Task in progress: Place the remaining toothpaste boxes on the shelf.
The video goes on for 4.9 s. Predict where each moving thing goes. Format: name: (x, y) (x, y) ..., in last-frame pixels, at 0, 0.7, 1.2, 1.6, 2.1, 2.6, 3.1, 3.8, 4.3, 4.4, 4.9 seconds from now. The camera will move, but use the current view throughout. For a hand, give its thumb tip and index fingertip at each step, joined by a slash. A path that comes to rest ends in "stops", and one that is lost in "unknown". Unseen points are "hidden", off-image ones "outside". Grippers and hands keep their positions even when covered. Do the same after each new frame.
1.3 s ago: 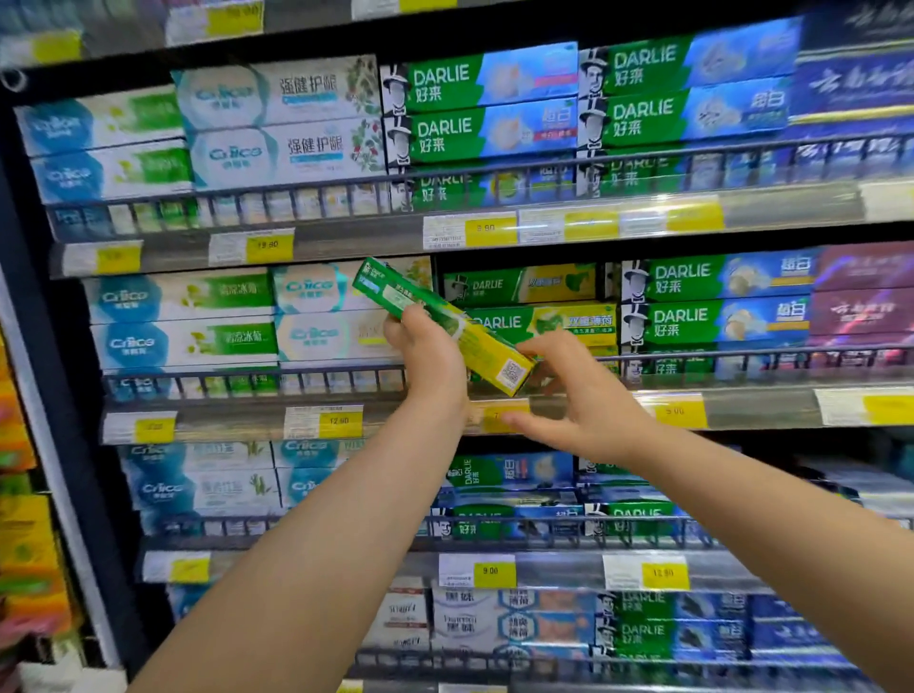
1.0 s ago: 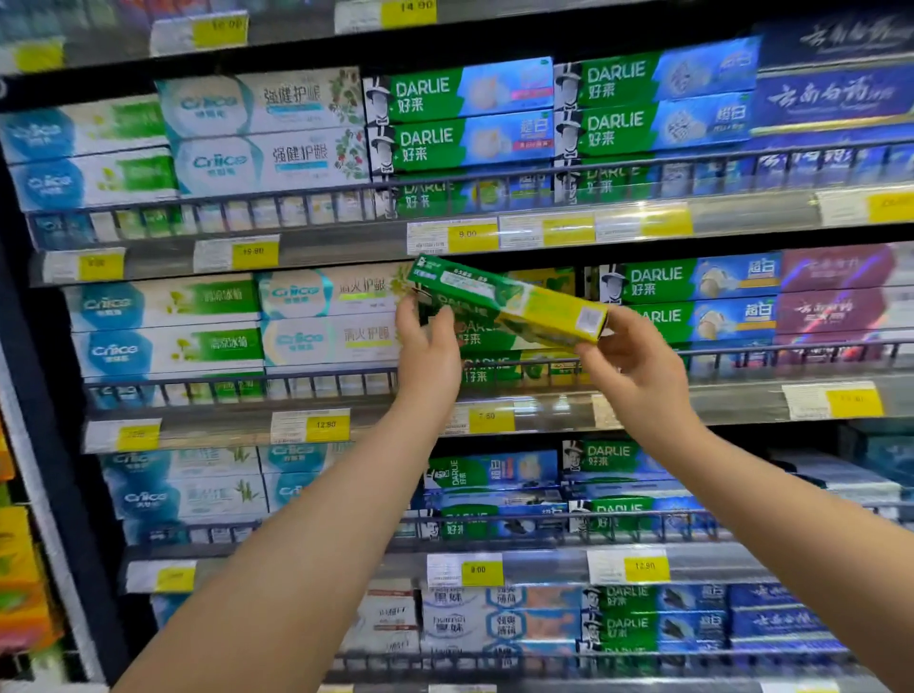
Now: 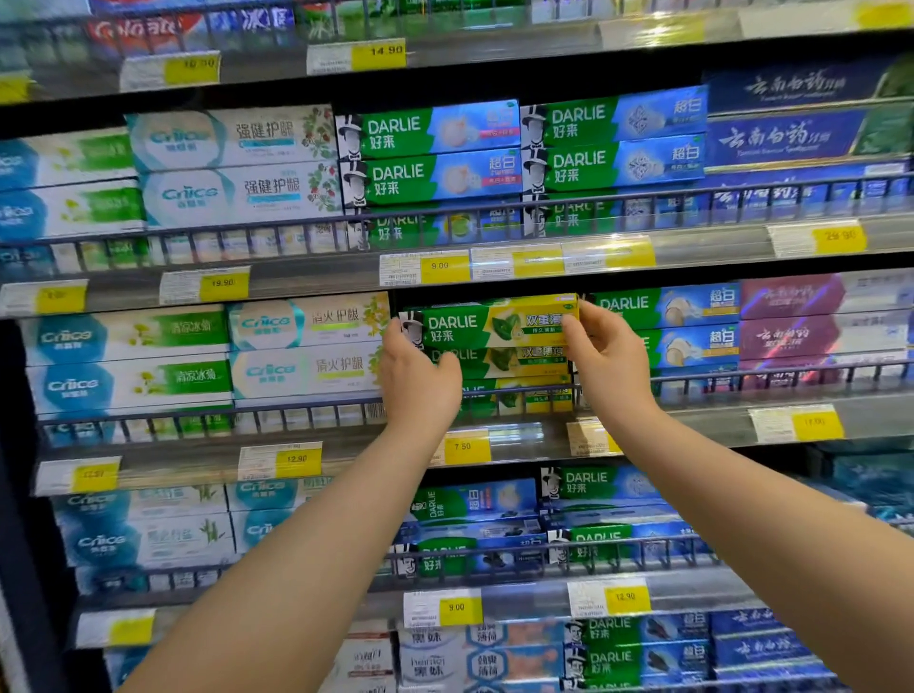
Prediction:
left hand: (444, 352)/(394, 315) (457, 363)/(422, 327) (476, 364)/(469, 310) (468, 378)/(450, 327) (468, 390)/(441, 343) (503, 420)/(510, 389) outside outside outside outside outside
right hand: (566, 315)/(566, 299) (561, 318)/(571, 322) (552, 398)/(552, 369) (543, 389)/(557, 347) (526, 388)/(550, 338) (569, 429)/(572, 405) outside outside outside outside outside

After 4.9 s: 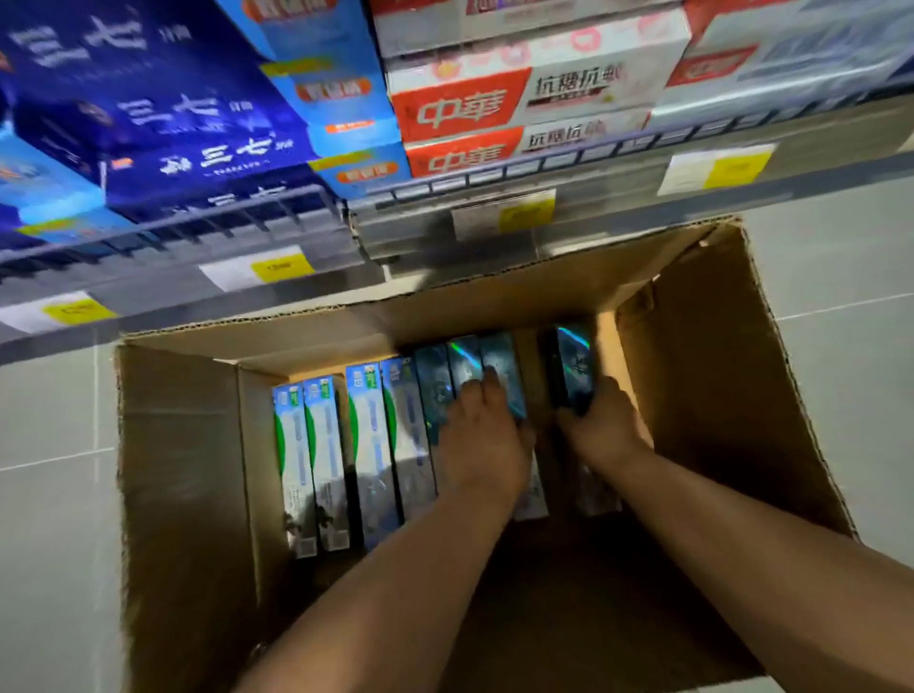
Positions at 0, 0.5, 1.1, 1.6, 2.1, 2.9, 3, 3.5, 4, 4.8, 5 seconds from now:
teal and white toothpaste box: (583, 407) (615, 390) hidden hidden hidden hidden hidden hidden hidden hidden hidden
left hand: (527, 415)/(487, 361) (544, 429)/(474, 383) unknown
right hand: (554, 410)/(587, 389) (600, 409)/(619, 358) unknown

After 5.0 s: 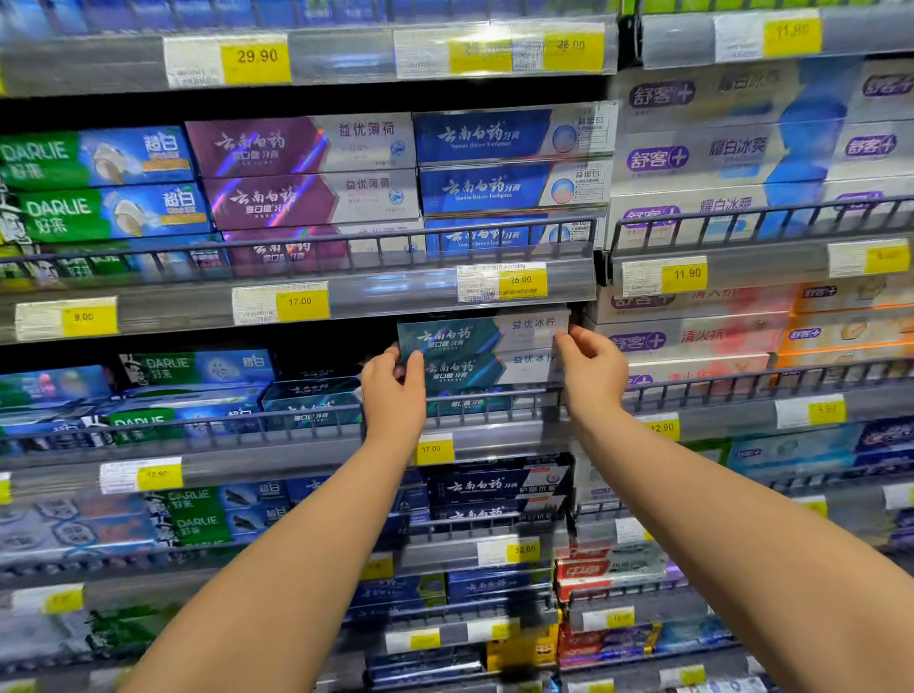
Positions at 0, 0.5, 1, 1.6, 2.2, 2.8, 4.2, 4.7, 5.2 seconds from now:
teal and white toothpaste box: (484, 334) (498, 329) stops
teal and white toothpaste box: outside outside outside outside outside outside outside (527, 642) (296, 530)
teal and white toothpaste box: outside outside outside outside outside outside outside (359, 627) (125, 545)
left hand: (412, 354)/(392, 345) (421, 356)/(416, 357) (423, 354)/(420, 355) (501, 476)/(487, 478) outside outside outside (341, 588)/(335, 614) (117, 496)/(159, 531)
right hand: (564, 331)/(570, 327) (581, 339)/(577, 337) (584, 337)/(581, 335) (603, 468)/(619, 476) outside outside outside (479, 650)/(494, 600) (322, 549)/(327, 479)

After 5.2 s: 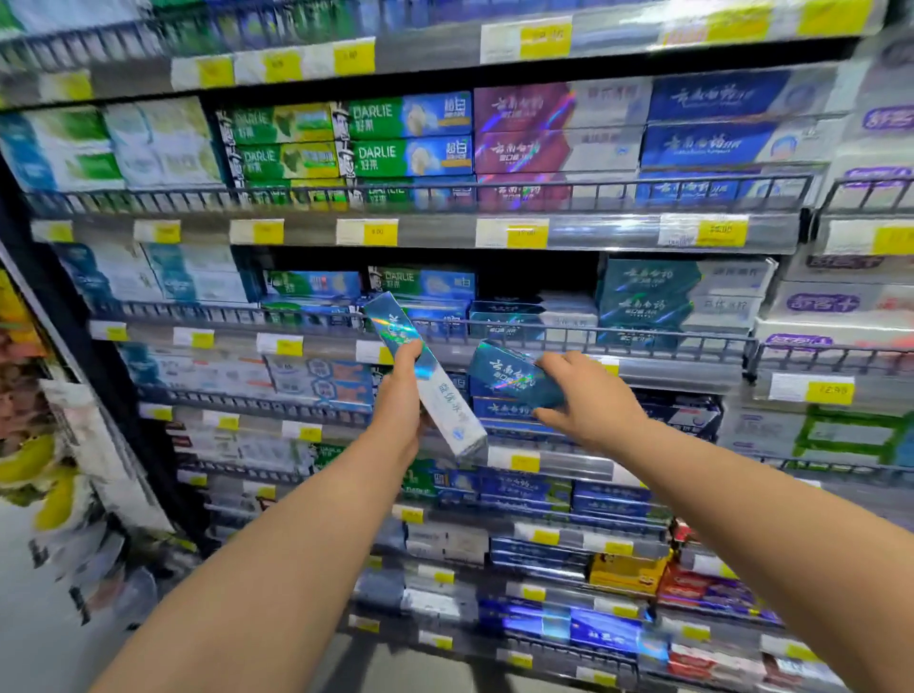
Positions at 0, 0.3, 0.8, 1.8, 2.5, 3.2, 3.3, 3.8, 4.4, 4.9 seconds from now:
teal and white toothpaste box: (540, 381) (519, 320) (517, 295) hidden (471, 288) stops
teal and white toothpaste box: (424, 374) (437, 356) (463, 325) (497, 291) (521, 281) (505, 272) (504, 272) (502, 271) (531, 271) (533, 270)
left hand: (422, 344)/(437, 373) (433, 334)/(429, 347) (465, 306)/(454, 314) (494, 301)/(466, 307) (467, 295)/(449, 285) (449, 280)/(430, 268) (449, 280)/(437, 274) (440, 285)/(433, 282) (466, 286)/(462, 282) (475, 324)/(468, 323)
right hand: (533, 410)/(537, 365) (532, 367)/(526, 321) (525, 340)/(517, 296) (547, 316)/(560, 300) (571, 296)/(583, 282) (556, 276)/(575, 270) (559, 275)/(572, 274) (565, 288)/(569, 288) (596, 294)/(602, 290) (593, 339)/(593, 341)

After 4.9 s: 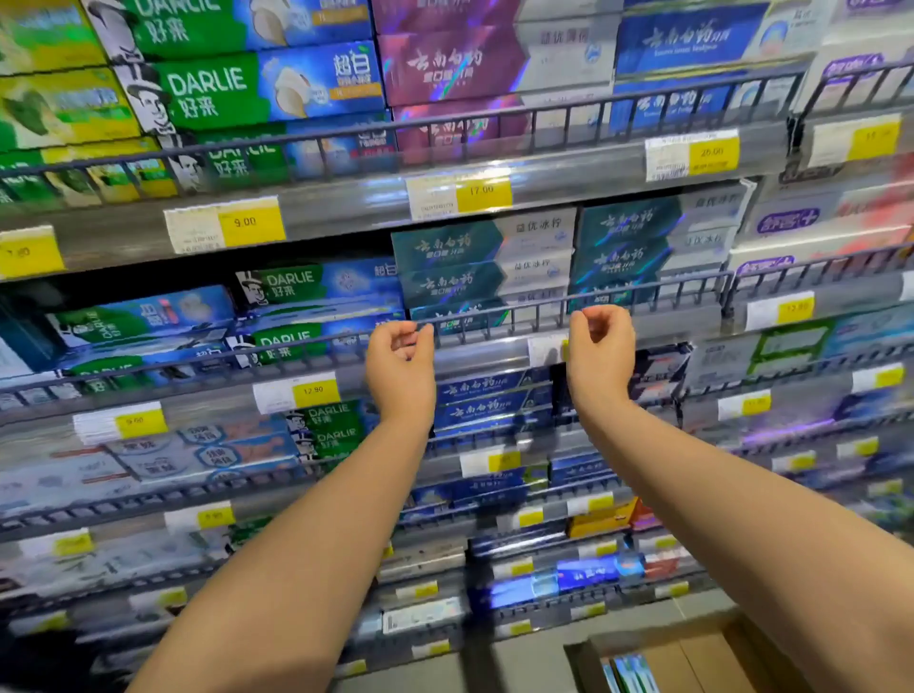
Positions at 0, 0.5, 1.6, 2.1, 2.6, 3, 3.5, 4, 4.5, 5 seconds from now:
green and blue Darlie toothpaste box: hidden (689, 685) outside outside (737, 648) (722, 566) (521, 545) (359, 392) (285, 311) (252, 315)
green and blue Darlie toothpaste box: hidden (674, 687) outside outside (682, 656) (640, 590) (340, 593) (112, 473) (131, 374) (143, 368)
left hand: (426, 328)/(417, 328) (571, 583)/(574, 573) outside outside (705, 668)/(667, 652) (642, 573)/(613, 573) (334, 496)/(339, 501) (153, 402)/(190, 406) (158, 330)/(202, 342) (161, 314)/(206, 334)
right hand: (579, 314)/(580, 316) (679, 585)/(692, 610) outside outside (719, 643)/(716, 640) (698, 574)/(691, 540) (493, 578)/(484, 502) (392, 438)/(367, 380) (315, 347)/(287, 296) (265, 311)/(283, 290)

